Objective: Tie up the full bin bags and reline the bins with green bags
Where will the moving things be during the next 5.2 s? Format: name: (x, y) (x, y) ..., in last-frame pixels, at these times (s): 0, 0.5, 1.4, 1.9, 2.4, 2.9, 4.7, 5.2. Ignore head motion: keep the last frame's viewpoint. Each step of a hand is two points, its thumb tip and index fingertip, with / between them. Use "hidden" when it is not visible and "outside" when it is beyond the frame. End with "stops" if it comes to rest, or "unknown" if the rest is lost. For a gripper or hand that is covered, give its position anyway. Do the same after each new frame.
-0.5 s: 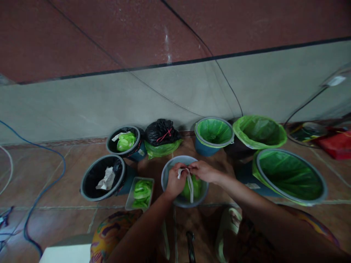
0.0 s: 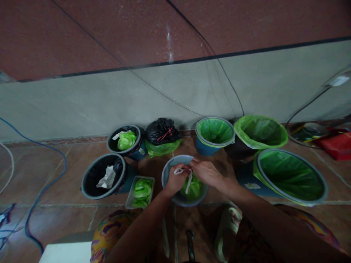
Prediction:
full green bin bag with white drawstring: (192, 187) (192, 187) (189, 187) (188, 184) (188, 181) (191, 178) (187, 143) (186, 143)
left hand: (189, 172)/(190, 172) (189, 172)/(190, 172) (182, 175)/(184, 178) unknown
right hand: (194, 168)/(191, 170) (189, 172)/(189, 174) unknown

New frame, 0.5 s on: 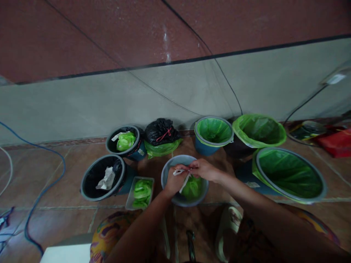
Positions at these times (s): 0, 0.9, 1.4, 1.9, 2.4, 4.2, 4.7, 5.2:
full green bin bag with white drawstring: (191, 187) (189, 187) (188, 184) (187, 181) (190, 178) (187, 143) (185, 143) (183, 143)
left hand: (188, 172)/(189, 172) (181, 175)/(183, 178) unknown

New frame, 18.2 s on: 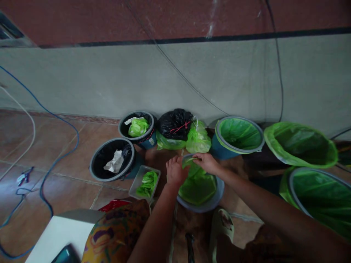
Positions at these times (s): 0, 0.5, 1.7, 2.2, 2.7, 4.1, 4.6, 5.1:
left hand: (186, 165)/(182, 159) (177, 162)/(180, 163) (182, 160)/(185, 163) (184, 159)/(185, 162) (185, 160)/(184, 166) (174, 159)/(175, 162) (199, 161)/(200, 154) (196, 162)/(199, 155)
right hand: (194, 161)/(192, 161) (212, 165)/(209, 163) (210, 161)/(208, 163) (209, 163)/(208, 164) (214, 160)/(213, 163) (215, 160)/(214, 163) (220, 171)/(217, 172) (209, 183)/(208, 185)

